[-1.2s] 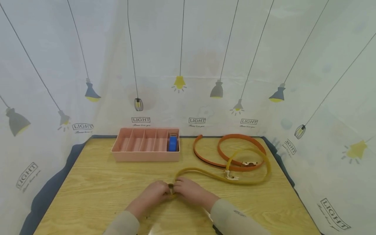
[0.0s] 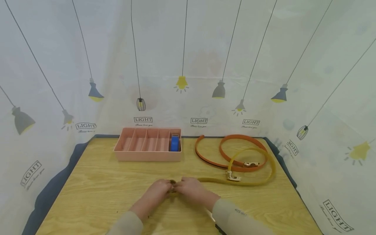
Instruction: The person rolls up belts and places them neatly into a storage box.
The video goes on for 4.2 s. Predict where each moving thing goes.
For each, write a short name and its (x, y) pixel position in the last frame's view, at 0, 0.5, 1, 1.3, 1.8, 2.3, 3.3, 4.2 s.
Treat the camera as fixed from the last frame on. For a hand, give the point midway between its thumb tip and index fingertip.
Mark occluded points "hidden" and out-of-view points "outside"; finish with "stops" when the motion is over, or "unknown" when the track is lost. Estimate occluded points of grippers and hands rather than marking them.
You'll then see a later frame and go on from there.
left hand: (173, 189) (171, 190) (171, 188) (176, 188) (175, 187) (174, 188) (176, 182) (176, 185)
right hand: (176, 187) (180, 184) (178, 183) (179, 184) (179, 185) (184, 182) (180, 179) (183, 180)

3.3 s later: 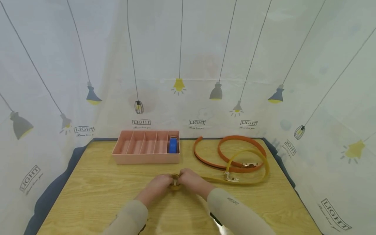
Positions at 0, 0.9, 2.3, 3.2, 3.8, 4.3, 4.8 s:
yellow belt: (220, 181) (223, 183) (220, 184) (219, 180) (218, 180) (221, 185) (181, 187)

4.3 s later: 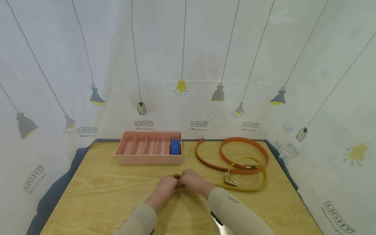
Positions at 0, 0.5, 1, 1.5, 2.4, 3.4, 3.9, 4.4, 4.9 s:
yellow belt: (223, 187) (183, 189) (181, 192) (178, 188) (179, 187) stops

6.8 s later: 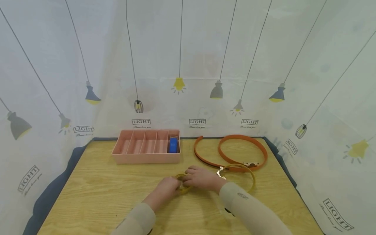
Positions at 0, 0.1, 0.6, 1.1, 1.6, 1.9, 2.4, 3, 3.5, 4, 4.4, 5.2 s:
right hand: (187, 180) (187, 180) (186, 183) (185, 184) (187, 184) (187, 182) (185, 182) (185, 186) stops

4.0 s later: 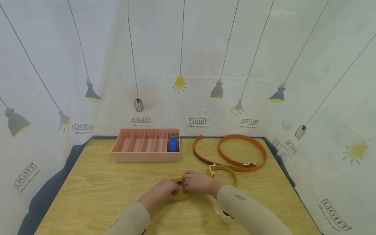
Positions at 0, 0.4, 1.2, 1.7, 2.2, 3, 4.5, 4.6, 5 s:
yellow belt: (182, 189) (179, 186) (180, 185) (181, 190) (178, 187) (179, 186) (177, 183) (177, 183) (180, 188)

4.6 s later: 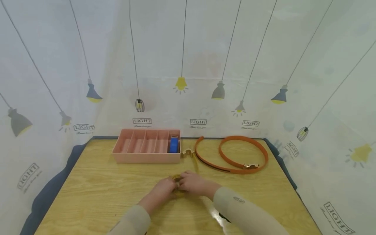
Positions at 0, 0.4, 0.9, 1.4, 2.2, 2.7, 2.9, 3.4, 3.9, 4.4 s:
yellow belt: (178, 185) (181, 189) (181, 190) (182, 187) (183, 191) (182, 188) (182, 185) (183, 187) stops

